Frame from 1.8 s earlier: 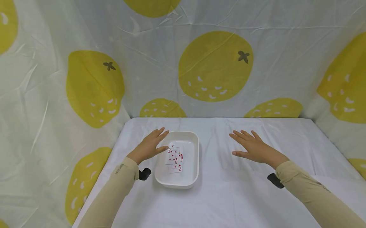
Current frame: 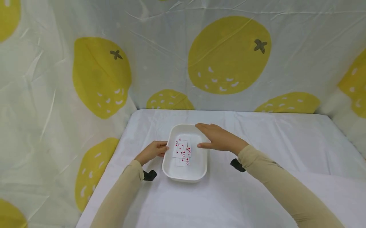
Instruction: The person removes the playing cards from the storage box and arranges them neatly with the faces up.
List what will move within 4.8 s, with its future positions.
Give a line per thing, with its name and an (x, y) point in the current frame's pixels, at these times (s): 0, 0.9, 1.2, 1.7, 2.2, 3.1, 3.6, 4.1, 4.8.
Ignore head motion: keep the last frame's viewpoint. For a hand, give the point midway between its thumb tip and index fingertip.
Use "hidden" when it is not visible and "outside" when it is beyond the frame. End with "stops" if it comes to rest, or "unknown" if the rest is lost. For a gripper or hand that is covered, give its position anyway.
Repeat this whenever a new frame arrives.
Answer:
five of diamonds card: (180, 149) (180, 149) (178, 149) (177, 143) (196, 135) (221, 157) (222, 160) stops
right hand: (201, 136) (182, 149) (182, 152) (183, 145) (201, 138) (225, 159) (223, 153) (199, 137) (184, 144)

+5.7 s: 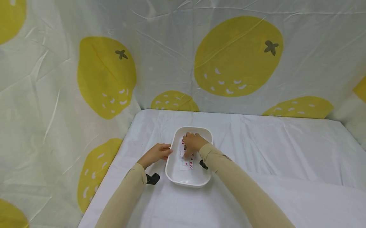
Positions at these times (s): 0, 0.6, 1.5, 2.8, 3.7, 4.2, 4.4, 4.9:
king of hearts card: (186, 149) (201, 139) (241, 158) hidden (246, 167) stops
seven of diamonds card: hidden (187, 152) (187, 152) (187, 152) (187, 152) (185, 153) (184, 151) (197, 142)
right hand: (188, 150) (203, 141) (242, 160) (206, 145) (188, 154) (188, 155) (188, 153) (200, 144)

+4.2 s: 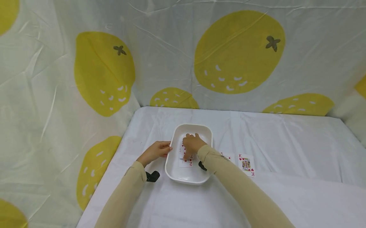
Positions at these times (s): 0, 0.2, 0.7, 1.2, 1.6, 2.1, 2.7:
seven of diamonds card: (185, 151) (184, 149) (197, 139) (228, 140) (256, 154) (263, 167) (267, 171)
right hand: (188, 153) (188, 151) (200, 142) (232, 142) (259, 156) (267, 169) (249, 152)

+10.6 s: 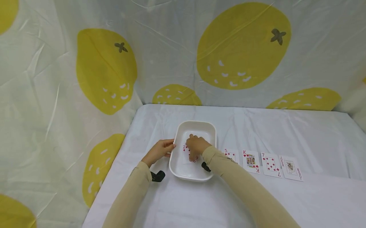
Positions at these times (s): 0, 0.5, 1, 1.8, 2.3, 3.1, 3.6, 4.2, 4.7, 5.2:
six of diamonds card: (189, 150) (189, 150) (189, 152) (199, 141) (225, 139) (274, 152) (289, 159) (307, 167) (313, 171) (313, 171)
right hand: (194, 155) (193, 156) (192, 158) (204, 143) (230, 141) (278, 154) unknown

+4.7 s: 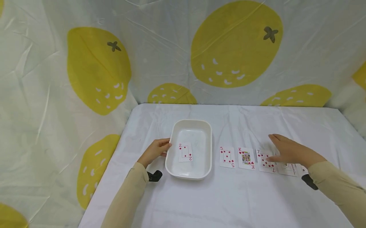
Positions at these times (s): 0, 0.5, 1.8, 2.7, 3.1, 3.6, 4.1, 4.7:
two of diamonds card: (185, 152) (185, 152) (185, 152) (185, 154) (184, 154) (195, 144) (233, 139) (288, 150)
right hand: (273, 149) (219, 138) (186, 154) (187, 159) (187, 156) (199, 143) (237, 139) (289, 150)

